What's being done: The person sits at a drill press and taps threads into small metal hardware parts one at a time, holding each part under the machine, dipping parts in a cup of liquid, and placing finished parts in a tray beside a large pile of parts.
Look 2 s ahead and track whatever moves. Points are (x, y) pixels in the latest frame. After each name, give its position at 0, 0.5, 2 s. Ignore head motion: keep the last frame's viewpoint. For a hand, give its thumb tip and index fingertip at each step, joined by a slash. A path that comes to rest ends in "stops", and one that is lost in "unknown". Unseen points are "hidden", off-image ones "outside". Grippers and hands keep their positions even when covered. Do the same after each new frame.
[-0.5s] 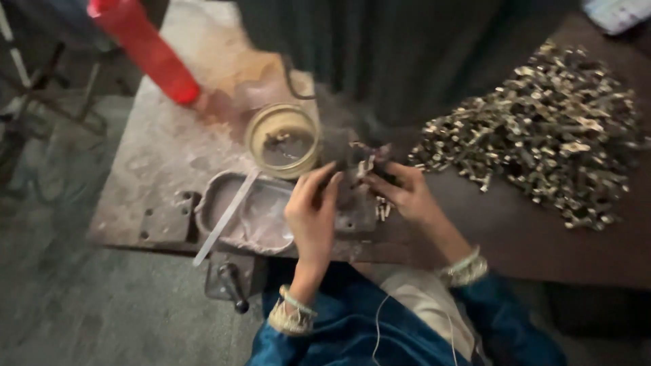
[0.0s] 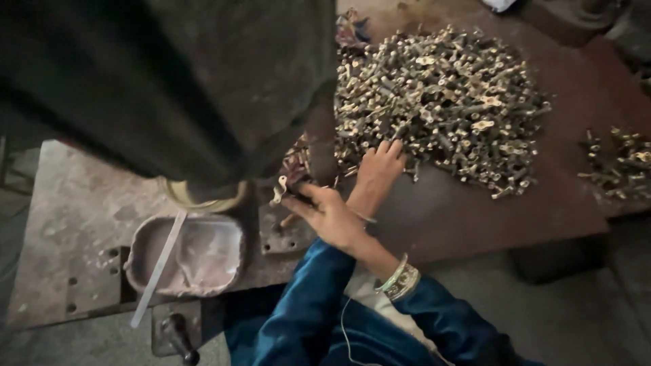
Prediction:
handful of small metal parts: hidden (342, 235) (322, 215)
left hand: (393, 166)/(398, 156) (353, 247)/(345, 230) (348, 240)/(348, 234)

